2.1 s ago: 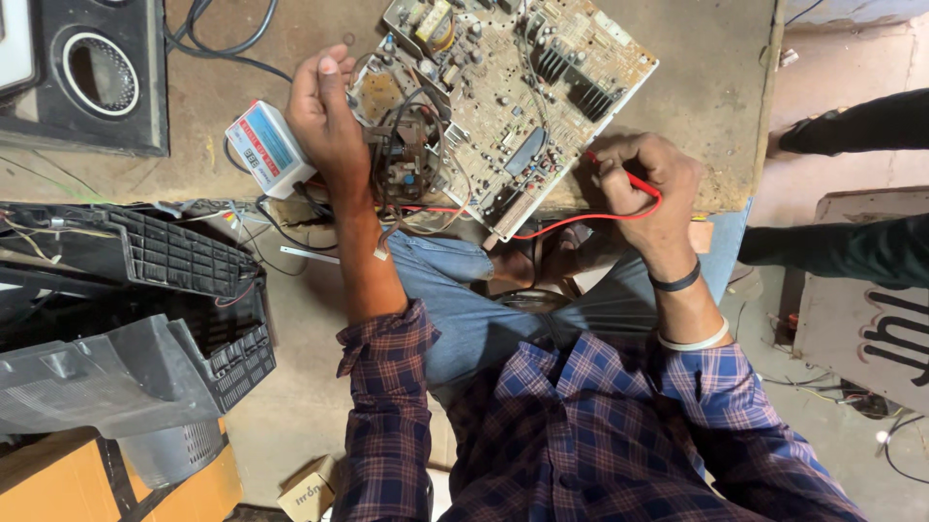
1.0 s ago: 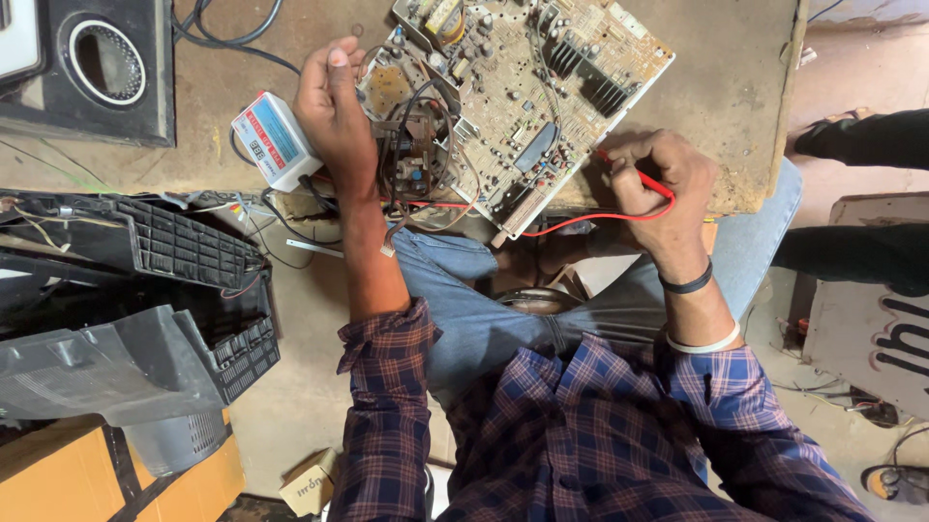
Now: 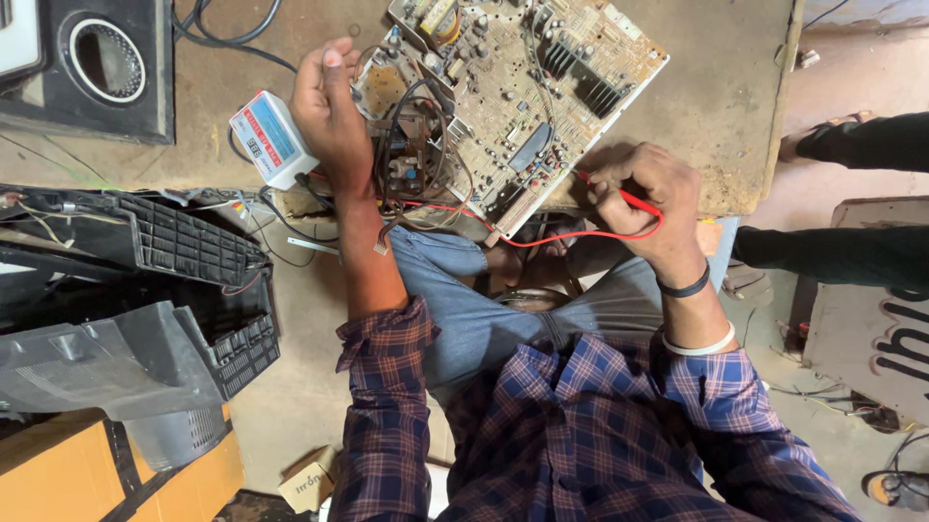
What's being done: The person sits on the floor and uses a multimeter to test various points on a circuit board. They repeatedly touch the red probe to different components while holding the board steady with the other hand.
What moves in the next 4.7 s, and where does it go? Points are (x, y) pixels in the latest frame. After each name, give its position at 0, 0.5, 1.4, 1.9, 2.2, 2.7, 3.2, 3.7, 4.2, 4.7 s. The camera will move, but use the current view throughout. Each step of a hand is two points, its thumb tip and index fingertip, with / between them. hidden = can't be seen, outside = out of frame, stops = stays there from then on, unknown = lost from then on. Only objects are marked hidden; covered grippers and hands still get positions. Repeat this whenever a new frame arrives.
red multimeter probe: (615, 193) (615, 188) (617, 185) (616, 184) (616, 184) (615, 178) (617, 187) (615, 188) (618, 170) (622, 168)
right hand: (604, 186)/(604, 182) (607, 184)/(606, 176) (608, 176)/(615, 177) (606, 178)/(610, 175) (606, 177)/(608, 173) (608, 173)/(612, 173) (608, 183)/(607, 177) (603, 185)/(611, 178) (604, 170)/(612, 161) (608, 167)/(616, 158)

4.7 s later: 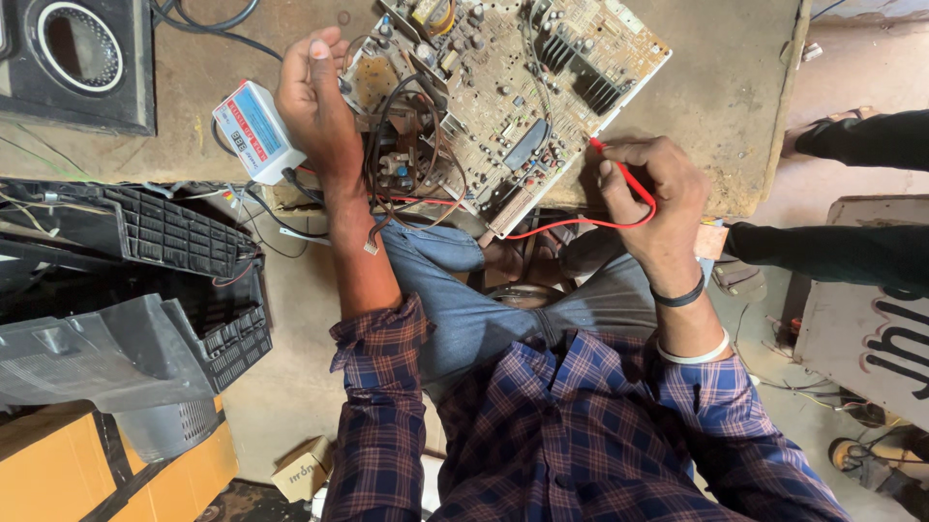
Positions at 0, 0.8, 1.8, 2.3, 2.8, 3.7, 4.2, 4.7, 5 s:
red multimeter probe: (620, 167) (611, 166) (609, 191) (610, 195) (602, 192) (605, 192) (592, 199) stops
right hand: (605, 166)/(614, 156) (597, 164)/(604, 157) (593, 185)/(598, 179) (596, 192)/(600, 186) (589, 190)/(592, 183) (590, 190)/(596, 182) (577, 201)/(581, 190) stops

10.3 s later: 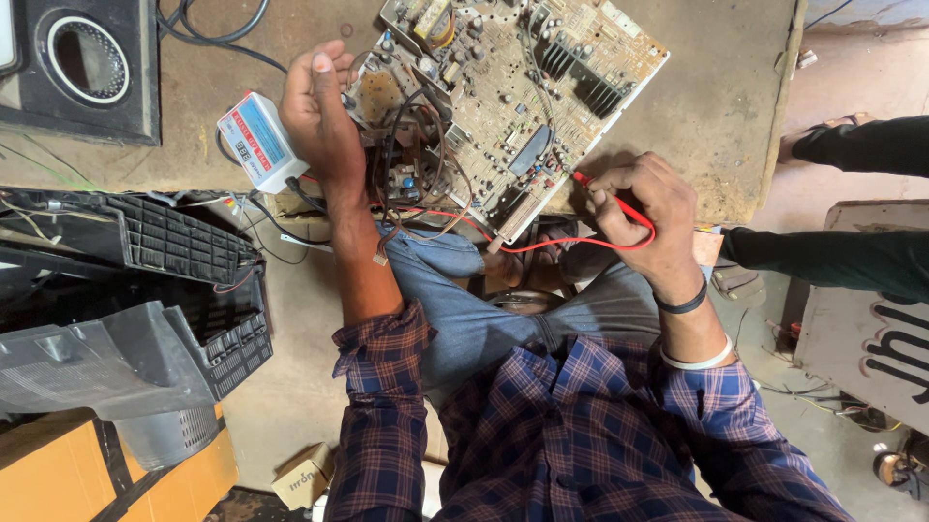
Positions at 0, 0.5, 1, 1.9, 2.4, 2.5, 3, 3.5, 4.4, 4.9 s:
right hand: (601, 197)/(605, 191) (612, 188)/(612, 182) (598, 194)/(599, 186) (599, 203)/(598, 196) (594, 204)/(596, 198) (595, 203)/(595, 199) (595, 203)/(597, 197) (590, 204)/(592, 197) (596, 200)/(592, 195) (588, 197)/(586, 188)

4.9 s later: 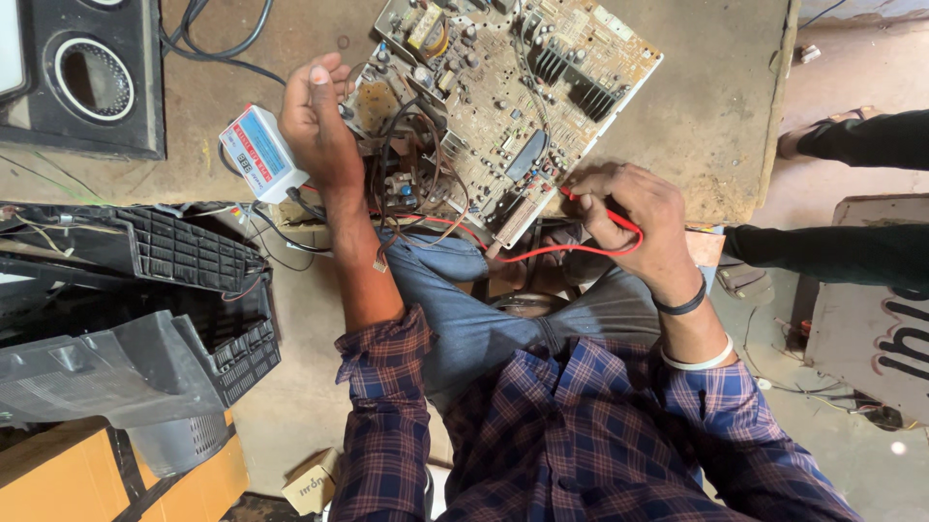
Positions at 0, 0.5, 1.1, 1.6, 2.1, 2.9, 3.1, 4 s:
left hand: (316, 72)/(334, 59) (316, 71)/(334, 58) (316, 73)/(333, 59) (317, 75)/(333, 62) (311, 74)/(324, 62) (319, 45)/(336, 32) (322, 54)/(343, 38) (362, 69)/(358, 37)
right hand: (586, 200)/(583, 192) (580, 211)/(573, 199) (579, 215)/(583, 202) (580, 213)/(585, 205) (577, 218)/(579, 205) (572, 212)/(581, 193) (574, 217)/(586, 196) (595, 231)/(584, 198)

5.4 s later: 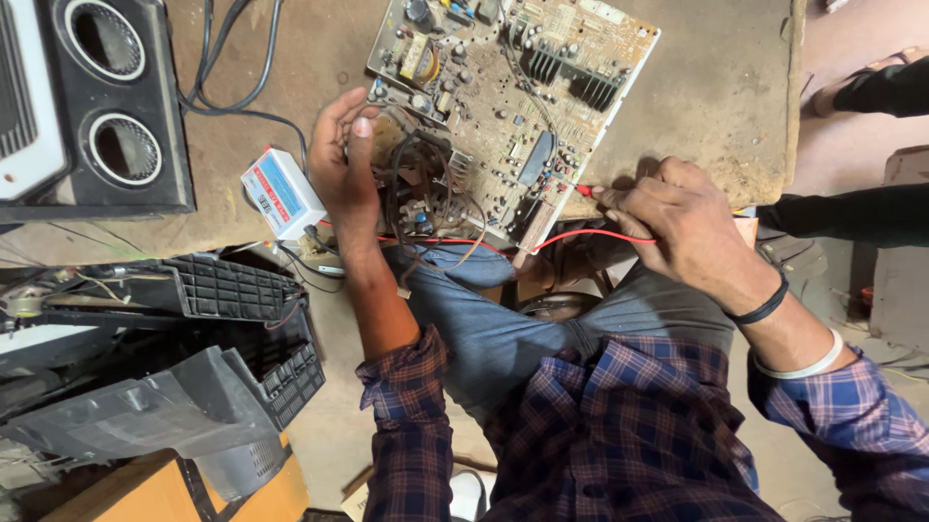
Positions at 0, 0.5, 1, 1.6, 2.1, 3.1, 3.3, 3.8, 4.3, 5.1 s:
right hand: (618, 224)/(612, 206) (617, 221)/(608, 200) (615, 219)/(603, 194) (611, 223)/(608, 204) (620, 226)/(609, 207) (604, 232)/(598, 201) (609, 229)/(592, 199) stops

